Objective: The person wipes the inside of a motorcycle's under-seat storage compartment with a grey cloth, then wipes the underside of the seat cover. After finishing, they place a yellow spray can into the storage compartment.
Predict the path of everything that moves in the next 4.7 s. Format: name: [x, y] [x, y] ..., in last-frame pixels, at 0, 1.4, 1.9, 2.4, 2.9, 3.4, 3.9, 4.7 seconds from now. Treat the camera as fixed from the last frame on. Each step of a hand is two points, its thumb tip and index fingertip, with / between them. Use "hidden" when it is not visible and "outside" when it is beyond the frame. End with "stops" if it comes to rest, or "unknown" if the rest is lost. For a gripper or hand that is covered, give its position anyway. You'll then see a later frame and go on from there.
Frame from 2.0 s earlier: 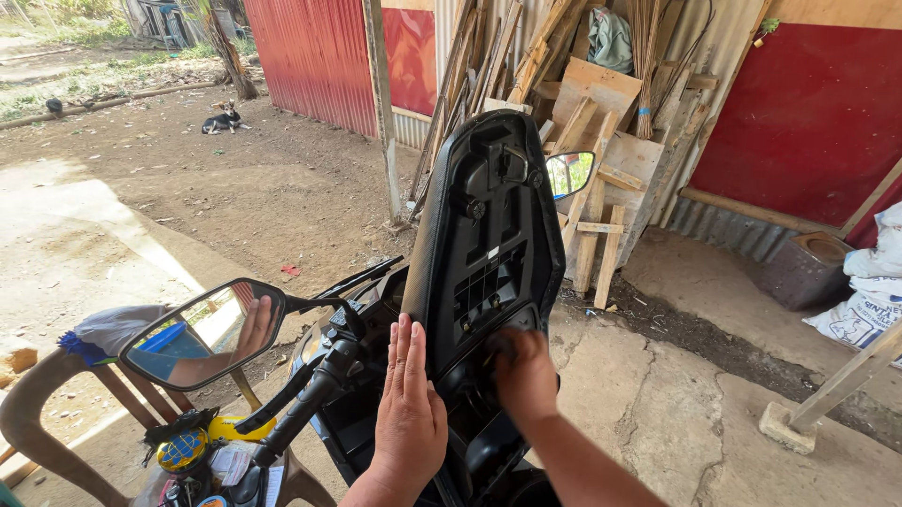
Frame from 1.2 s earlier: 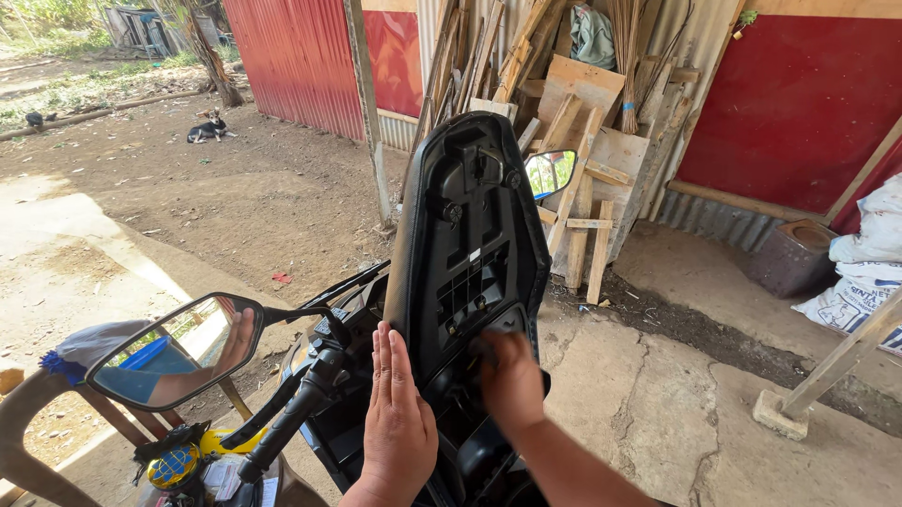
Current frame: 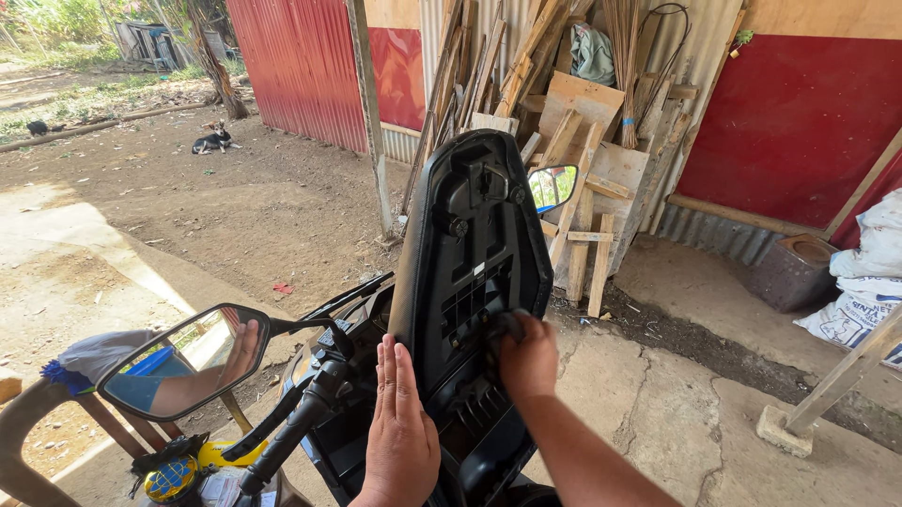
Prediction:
dark grey cloth with yellow backing: [509, 327] [498, 348] [536, 347] [455, 444] [448, 472] outside outside outside
left hand: [412, 409]/[394, 348] [410, 416]/[395, 352] [407, 417]/[394, 353] [401, 433]/[384, 372] outside/[397, 472] outside outside outside
right hand: [514, 335]/[518, 314] [477, 377]/[492, 347] [528, 361]/[537, 344] [436, 491]/[435, 459] outside/[422, 491] outside outside outside

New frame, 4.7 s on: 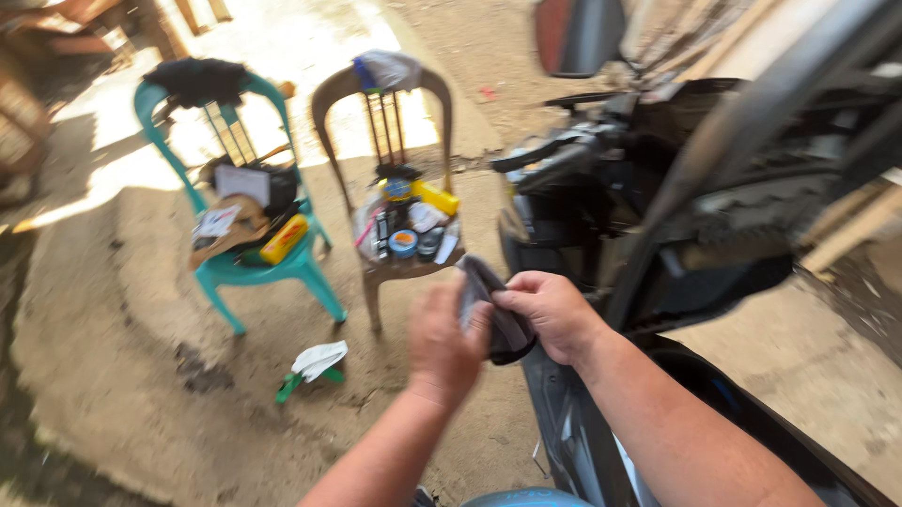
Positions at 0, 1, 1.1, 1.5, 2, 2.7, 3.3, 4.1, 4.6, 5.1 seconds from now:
dark grey cloth with yellow backing: [495, 313] [425, 289] [419, 286] [423, 303] [402, 294] [374, 253] [383, 201] [386, 127] [373, 130] [397, 106]
left hand: [485, 308]/[462, 280] [357, 276]/[361, 271] [362, 277]/[360, 273] [362, 285]/[365, 279] [331, 297]/[329, 293] [303, 250]/[305, 247] [299, 191]/[302, 180] [310, 157]/[316, 154] [300, 140]/[306, 138] [333, 108]/[335, 110]
right hand: [501, 293]/[501, 297] [474, 263]/[478, 260] [454, 278]/[458, 278] [464, 287]/[465, 285] [451, 275]/[454, 274] [438, 244]/[442, 243] [465, 184]/[457, 177] [440, 85]/[436, 75] [442, 119]/[439, 118] [461, 85]/[463, 85]

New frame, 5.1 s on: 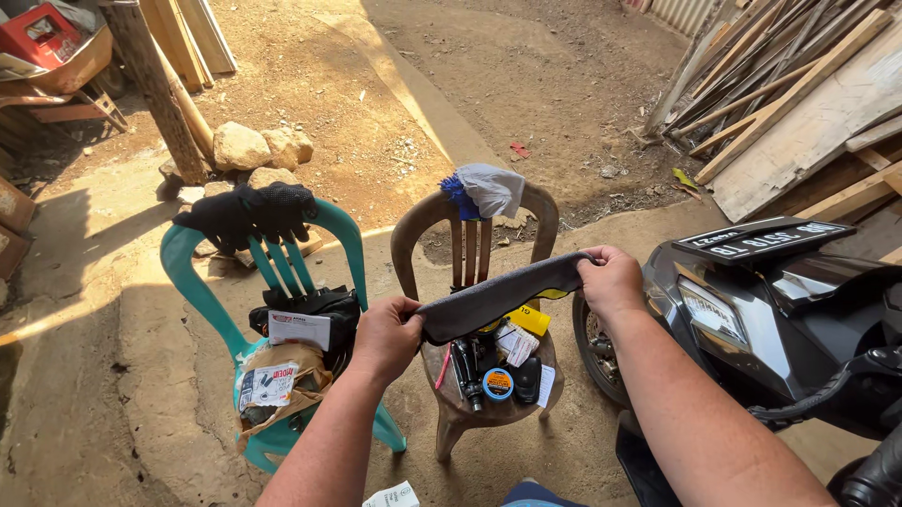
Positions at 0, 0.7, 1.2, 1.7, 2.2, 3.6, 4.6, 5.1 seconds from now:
dark grey cloth with yellow backing: [500, 297] [536, 252] [537, 215] [509, 235] [510, 233] [517, 234] [532, 200] [532, 200]
left hand: [421, 316]/[420, 313] [480, 268]/[477, 266] [502, 245]/[497, 247] [505, 242]/[500, 246] [510, 227]/[502, 221] [478, 224]/[476, 187] [429, 292]/[403, 248] [405, 368]/[369, 322]
right hand: [577, 259]/[576, 255] [599, 191]/[601, 188] [569, 132]/[571, 130] [528, 192]/[537, 183] [535, 213]/[542, 218] [534, 214]/[549, 195] [508, 255]/[517, 224] [496, 332]/[502, 297]

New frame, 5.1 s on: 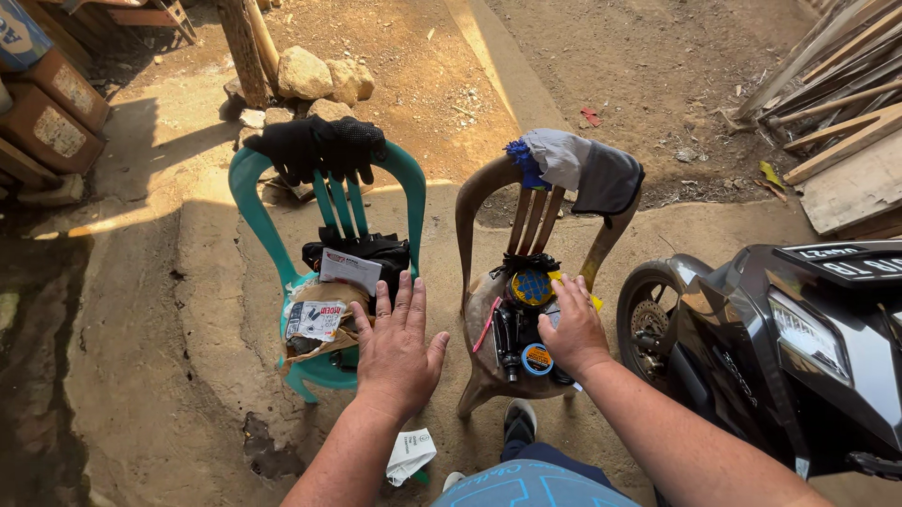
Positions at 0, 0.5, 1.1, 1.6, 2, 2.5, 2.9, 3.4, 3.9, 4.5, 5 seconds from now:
left hand: [445, 337]/[416, 282] [445, 350]/[415, 297] [439, 364]/[403, 308] [367, 365]/[327, 312] [333, 376]/[296, 320] [352, 382]/[319, 331] [366, 381]/[332, 336] [364, 379]/[332, 341] [364, 370]/[337, 337] [369, 367]/[343, 336] [374, 369]/[349, 337]
right hand: [543, 317]/[557, 281] [543, 334]/[554, 298] [528, 315]/[536, 281] [473, 316]/[481, 280] [457, 347]/[467, 309] [448, 355]/[455, 319] [414, 367]/[411, 331] [399, 357]/[400, 326] [392, 343]/[397, 316] [374, 352]/[397, 348] [372, 347]/[381, 353]

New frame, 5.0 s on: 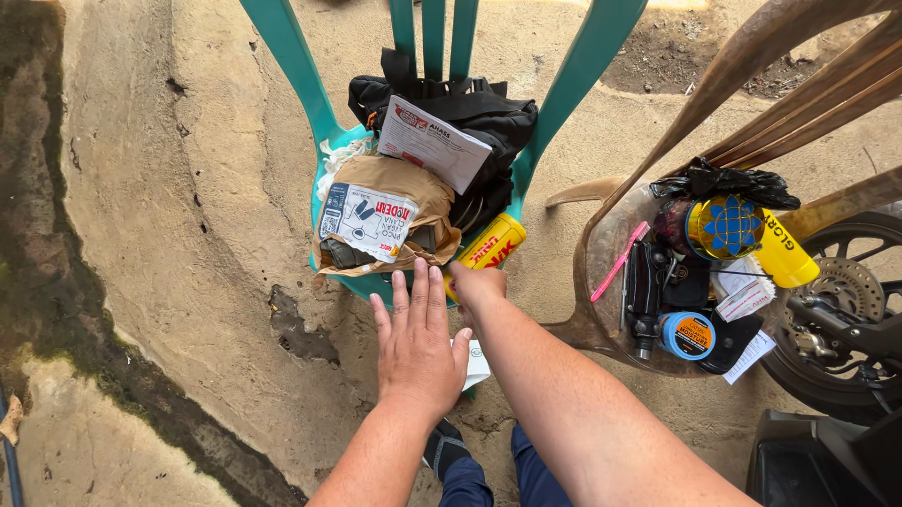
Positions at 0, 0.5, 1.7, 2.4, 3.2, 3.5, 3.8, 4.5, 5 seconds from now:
yellow UNIK can: [486, 253] [504, 269] outside hidden hidden hidden outside outside outside
left hand: [466, 337]/[430, 268] [478, 348]/[443, 274] outside/[796, 371] outside outside outside outside outside outside
right hand: [451, 267]/[462, 277] [490, 292]/[504, 292] outside outside outside outside outside outside outside

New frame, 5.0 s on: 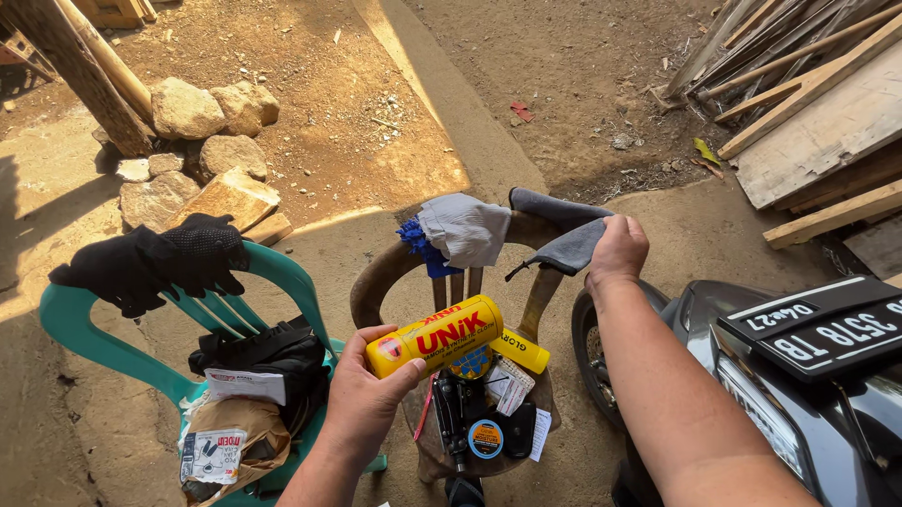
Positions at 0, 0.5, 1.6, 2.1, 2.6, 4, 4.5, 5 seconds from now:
dark grey cloth with yellow backing: [567, 232] [560, 272] [427, 369] [439, 351] [394, 448] outside outside outside
yellow UNIK can: [434, 338] [424, 340] [369, 398] [389, 377] [404, 356] [523, 506] outside outside
left hand: [420, 363]/[398, 330] [411, 363]/[383, 329] [363, 428]/[338, 382] [388, 439]/[354, 391] [387, 414]/[372, 366] outside/[524, 489] outside/[542, 451] outside
right hand: [613, 216]/[604, 221] [614, 214]/[605, 220] [432, 335]/[441, 304] [456, 314]/[472, 281] [419, 377]/[413, 354] [619, 463]/[573, 415] outside outside

